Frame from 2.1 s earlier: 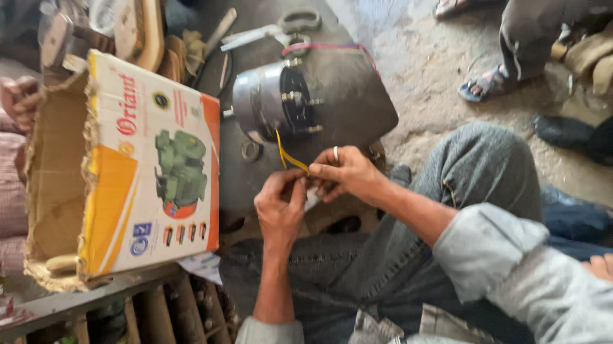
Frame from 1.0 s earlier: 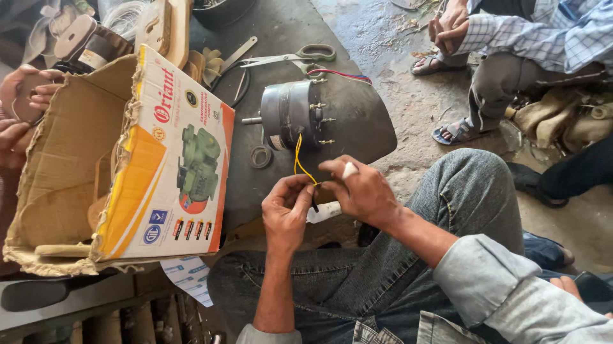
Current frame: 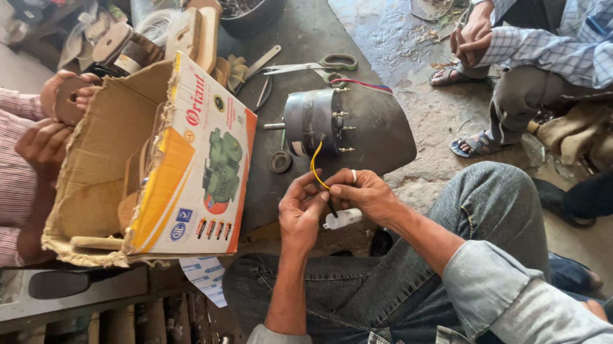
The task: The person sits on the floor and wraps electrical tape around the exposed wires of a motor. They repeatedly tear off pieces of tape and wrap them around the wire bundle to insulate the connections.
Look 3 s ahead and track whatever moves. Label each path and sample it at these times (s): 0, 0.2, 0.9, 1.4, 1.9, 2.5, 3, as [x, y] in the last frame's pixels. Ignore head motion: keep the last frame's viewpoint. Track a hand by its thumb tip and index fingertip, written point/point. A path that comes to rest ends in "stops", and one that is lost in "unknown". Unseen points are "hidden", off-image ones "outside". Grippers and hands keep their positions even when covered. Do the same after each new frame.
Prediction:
black electrical tape roll: [281, 161] [281, 161] [297, 171] [361, 201] [362, 208] [332, 215] [356, 242]
yellow motor wires: [314, 169] [314, 165] [329, 173] stops
white cylindrical capacitor: [343, 219] [345, 211] [344, 204] stops
white paper scrap: hidden hidden hidden [374, 203] [358, 204] [336, 204] [356, 231]
left hand: [323, 194]/[317, 173] [319, 186]/[315, 173] [296, 187]/[291, 184] [368, 220]/[360, 203] [374, 230]/[367, 216] [342, 219]/[332, 216] [365, 260]/[353, 235]
right hand: [333, 189]/[327, 190] [331, 188]/[328, 189] [358, 167]/[372, 140] [398, 177]/[405, 143] [379, 214]/[378, 208] [374, 255]/[372, 246] [362, 286]/[345, 199]

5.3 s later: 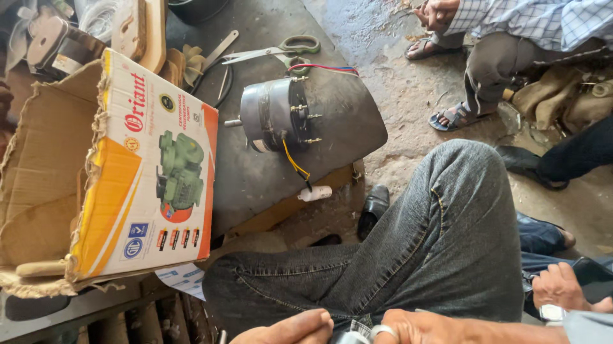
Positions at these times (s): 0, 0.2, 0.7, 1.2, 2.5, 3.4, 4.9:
black electrical tape roll: [352, 338] [340, 334] [238, 173] [243, 162] stops
yellow motor wires: [294, 164] [294, 164] [294, 164] [294, 164] [289, 161] [280, 161] [282, 170]
piece of black tape: hidden hidden hidden [352, 188] [305, 196] [291, 186] hidden
left hand: [292, 308]/[301, 300] [207, 254]/[207, 244] [254, 180]/[243, 174] [347, 202]/[336, 180] [299, 196]/[299, 200] [292, 187]/[285, 181] [291, 192]/[285, 185]
right hand: outside outside [358, 184]/[339, 145] [356, 187]/[338, 132] [319, 194]/[317, 194] [297, 181]/[291, 178] [295, 182]/[294, 179]

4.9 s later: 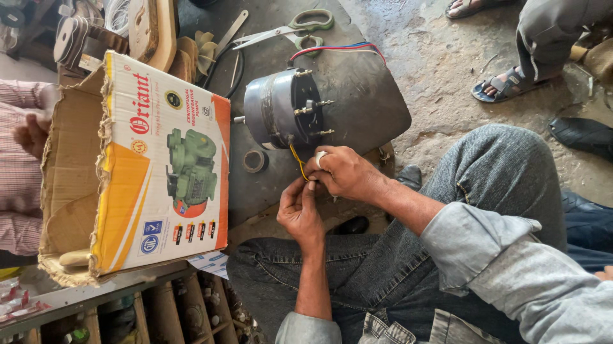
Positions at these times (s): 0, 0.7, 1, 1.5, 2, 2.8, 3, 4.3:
yellow motor wires: [299, 162] [297, 158] [296, 157] [296, 156] [299, 158] [300, 153] stops
white cylindrical capacitor: hidden [338, 201] [333, 206] hidden hidden [325, 188] [326, 190] [338, 192]
right hand: [312, 175]/[310, 172] [311, 187]/[316, 177] [310, 197]/[311, 180] [316, 176]/[301, 172] [312, 175]/[293, 160] [316, 179]/[311, 177] [319, 179]/[315, 175] [316, 171]/[301, 163]

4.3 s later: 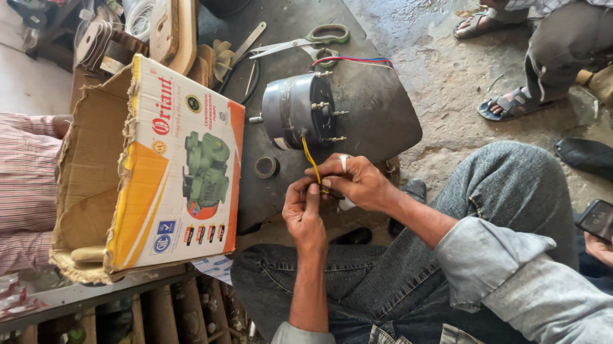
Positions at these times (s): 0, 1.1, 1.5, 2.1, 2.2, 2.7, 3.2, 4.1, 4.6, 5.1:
white cylindrical capacitor: [346, 204] [331, 208] [340, 202] [339, 209] [343, 209] [336, 204] [352, 195] [340, 193] stops
left hand: [314, 186]/[312, 178] [308, 187]/[309, 183] [314, 190]/[316, 184] [326, 190]/[319, 186] [325, 192]/[320, 187] [312, 187]/[310, 183] [329, 184]/[335, 175] [320, 176]/[320, 173] [324, 180]/[324, 175] [280, 173]/[269, 163]
right hand: [325, 182]/[310, 173] [326, 184]/[324, 183] [327, 186]/[326, 185] [327, 191]/[331, 187] [324, 195]/[330, 189] [326, 183]/[314, 174] [337, 169]/[318, 162] [334, 173]/[324, 164] [323, 170]/[318, 166] [331, 166]/[327, 161]

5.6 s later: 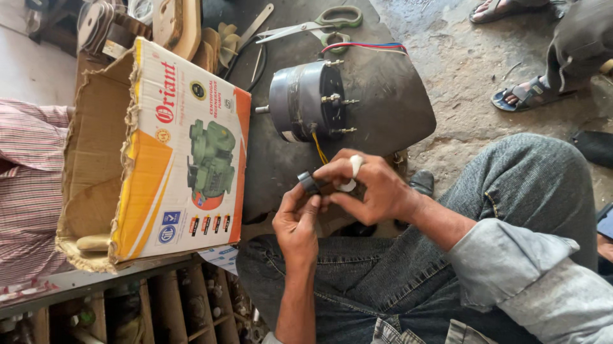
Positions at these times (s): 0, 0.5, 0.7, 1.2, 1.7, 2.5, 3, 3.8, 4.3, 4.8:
black electrical tape roll: [308, 183] [317, 183] [315, 179] [320, 181] [320, 219] [289, 252] [331, 341] [265, 149] stops
piece of black tape: hidden hidden hidden hidden hidden hidden hidden [292, 191] [344, 202] [341, 171]
left hand: [315, 196]/[310, 180] [317, 196]/[314, 177] [317, 195]/[314, 177] [319, 193]/[315, 177] [330, 227]/[319, 219] [312, 295]/[285, 245] [137, 190]/[150, 186] [310, 181]/[298, 170] [337, 198]/[339, 202] [338, 181]/[333, 176]
right hand: [335, 192]/[322, 174] [330, 188]/[327, 182] [332, 184]/[325, 178] [332, 183]/[329, 176] [321, 199]/[320, 195] [313, 293]/[295, 244] outside [350, 186]/[355, 179] [352, 210]/[346, 199] [350, 161]/[347, 159]

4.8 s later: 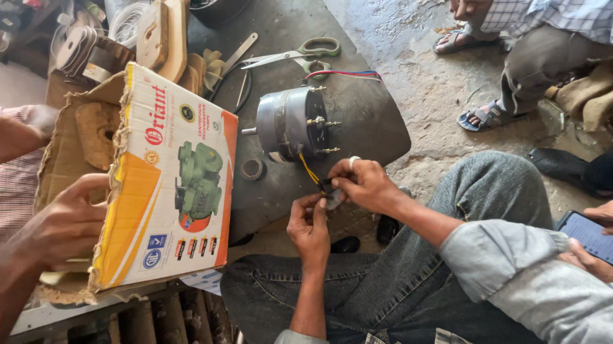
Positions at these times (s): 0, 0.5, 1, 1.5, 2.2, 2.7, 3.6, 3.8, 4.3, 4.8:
white cylindrical capacitor: [335, 199] [340, 204] [346, 210] [337, 220] [343, 213] [330, 216] stops
piece of black tape: [327, 188] [324, 190] [324, 191] [319, 190] [316, 192] [313, 192] [313, 192] [312, 192] [311, 194] [296, 189]
left hand: [324, 198]/[319, 193] [330, 200]/[318, 192] [326, 200]/[320, 190] [321, 203]/[317, 197] [308, 193]/[318, 195] [312, 199]/[309, 194] [305, 191]/[305, 185] [305, 189]/[306, 185] [313, 199]/[308, 192] [294, 191]/[292, 188]
right hand: [335, 179]/[332, 177] [331, 183]/[324, 177] [330, 189]/[331, 187] [323, 196]/[328, 198] [323, 189]/[308, 178] [323, 193]/[313, 186] [320, 196]/[317, 193] [320, 199]/[317, 196] [316, 190]/[317, 193] [310, 190]/[289, 177]

